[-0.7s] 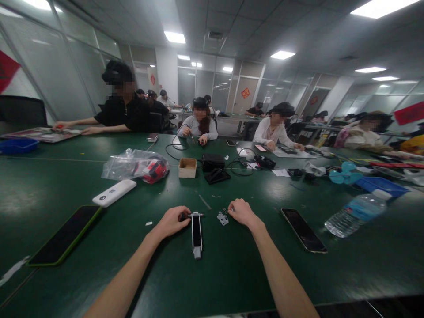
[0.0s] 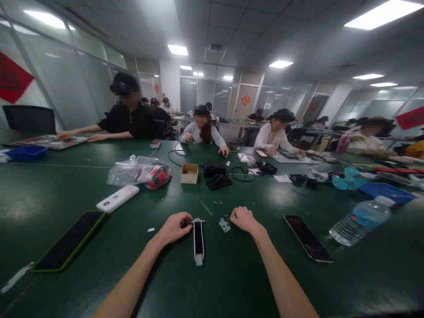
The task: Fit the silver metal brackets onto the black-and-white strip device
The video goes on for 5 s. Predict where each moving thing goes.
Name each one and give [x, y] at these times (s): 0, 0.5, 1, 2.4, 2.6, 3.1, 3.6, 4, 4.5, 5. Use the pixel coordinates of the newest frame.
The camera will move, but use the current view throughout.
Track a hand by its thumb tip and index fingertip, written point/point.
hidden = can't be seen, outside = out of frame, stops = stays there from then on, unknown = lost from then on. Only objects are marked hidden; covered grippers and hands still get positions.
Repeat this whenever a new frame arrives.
left hand: [191, 226]/[193, 223] [191, 226]/[193, 223] [191, 226]/[193, 223] [188, 220]/[190, 215] [189, 217]/[191, 214] [197, 222]/[198, 222] [198, 222]/[198, 218] [187, 219]/[190, 218] [186, 223]/[189, 222] [187, 224]/[190, 223]
right hand: [232, 218]/[232, 220] [230, 219]/[232, 220] [230, 219]/[232, 221] [207, 218]/[204, 218] [201, 222]/[198, 222] [201, 222]/[199, 223] [200, 223]/[197, 223] [210, 218]/[205, 218] [211, 218]/[207, 219] [209, 221]/[208, 222]

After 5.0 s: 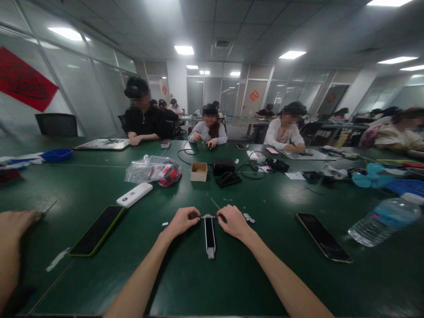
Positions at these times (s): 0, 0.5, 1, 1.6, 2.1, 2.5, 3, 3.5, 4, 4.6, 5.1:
right hand: [219, 216]/[218, 218] [218, 218]/[217, 219] [218, 218]/[217, 219] [218, 218]/[217, 219] [218, 218]/[217, 219] [218, 218]/[216, 218] [217, 217]/[215, 218] [217, 218]/[215, 219] [242, 203]/[241, 203] [249, 216]/[246, 213] [247, 224]/[246, 224]

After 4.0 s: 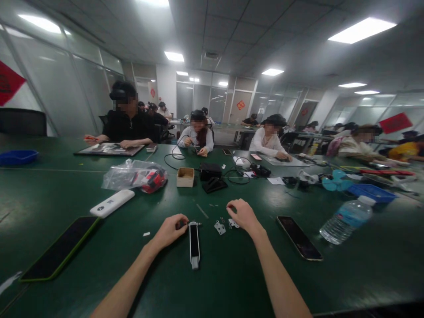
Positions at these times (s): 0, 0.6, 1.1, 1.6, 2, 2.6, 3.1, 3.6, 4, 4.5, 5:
right hand: [228, 209]/[227, 210] [234, 222]/[232, 219] [232, 230]/[231, 230] [228, 225]/[229, 226] [212, 221]/[212, 221] [204, 225]/[200, 224] stops

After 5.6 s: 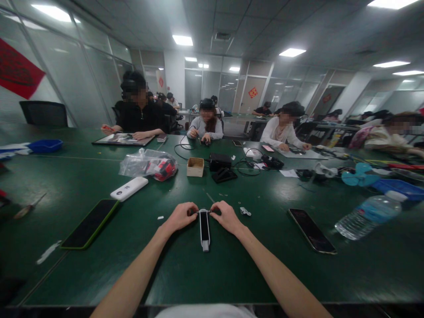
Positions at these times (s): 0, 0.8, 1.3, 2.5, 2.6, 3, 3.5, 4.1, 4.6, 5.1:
left hand: [196, 215]/[198, 213] [195, 215]/[198, 214] [196, 215]/[198, 212] [195, 214]/[198, 211] [195, 214]/[198, 211] [196, 214]/[199, 211] [195, 214]/[199, 211] [196, 217]/[199, 212] [191, 213]/[196, 208] [190, 209]/[194, 206]
right hand: [212, 214]/[212, 212] [211, 213]/[210, 211] [230, 201]/[227, 200] [234, 206]/[234, 208] [232, 207]/[234, 209] [232, 212]/[235, 215] [237, 207]/[240, 211] [232, 221]/[232, 223] [230, 220]/[228, 222] [222, 217]/[222, 220]

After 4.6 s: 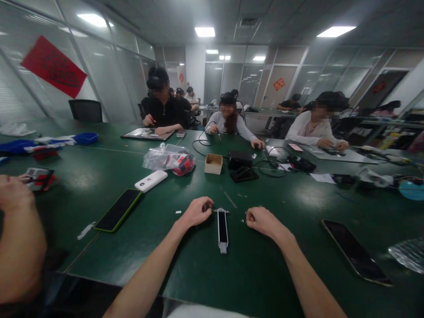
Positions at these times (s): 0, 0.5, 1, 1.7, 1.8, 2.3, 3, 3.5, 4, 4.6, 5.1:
left hand: [208, 210]/[213, 206] [207, 206]/[211, 203] [222, 215]/[222, 213] [217, 212]/[217, 211] [212, 210]/[213, 209] [211, 213]/[213, 212] [214, 212]/[215, 212] [216, 212]/[217, 212] [216, 212]/[217, 212] [218, 212]/[219, 212] [215, 213]/[218, 208]
right hand: [249, 223]/[247, 224] [241, 218]/[241, 221] [224, 212]/[223, 215] [226, 212]/[223, 213] [229, 210]/[226, 211] [231, 212]/[227, 213] [230, 213]/[226, 212] [228, 213]/[225, 212] [227, 212]/[225, 212] [249, 205]/[248, 205] [259, 210]/[261, 214]

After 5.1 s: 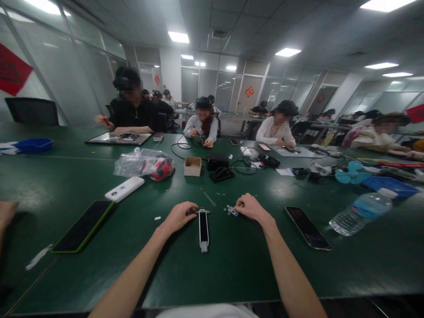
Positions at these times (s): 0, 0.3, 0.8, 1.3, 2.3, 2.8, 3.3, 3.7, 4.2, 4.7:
silver metal bracket: [233, 210] [222, 204] [188, 203] [189, 212] [193, 213] [193, 213] hidden hidden hidden hidden
left hand: [195, 215]/[198, 209] [197, 212]/[199, 207] [189, 200]/[187, 209] [190, 207]/[187, 216] [194, 208]/[189, 217] [194, 209]/[189, 216] [191, 212]/[192, 213] stops
right hand: [236, 207]/[238, 210] [226, 200]/[229, 205] [210, 209]/[209, 210] [211, 213]/[211, 214] [211, 214]/[211, 217] [211, 214]/[211, 217] [217, 208]/[216, 209] [243, 206]/[245, 207] [245, 208]/[246, 210] [245, 203]/[247, 207]

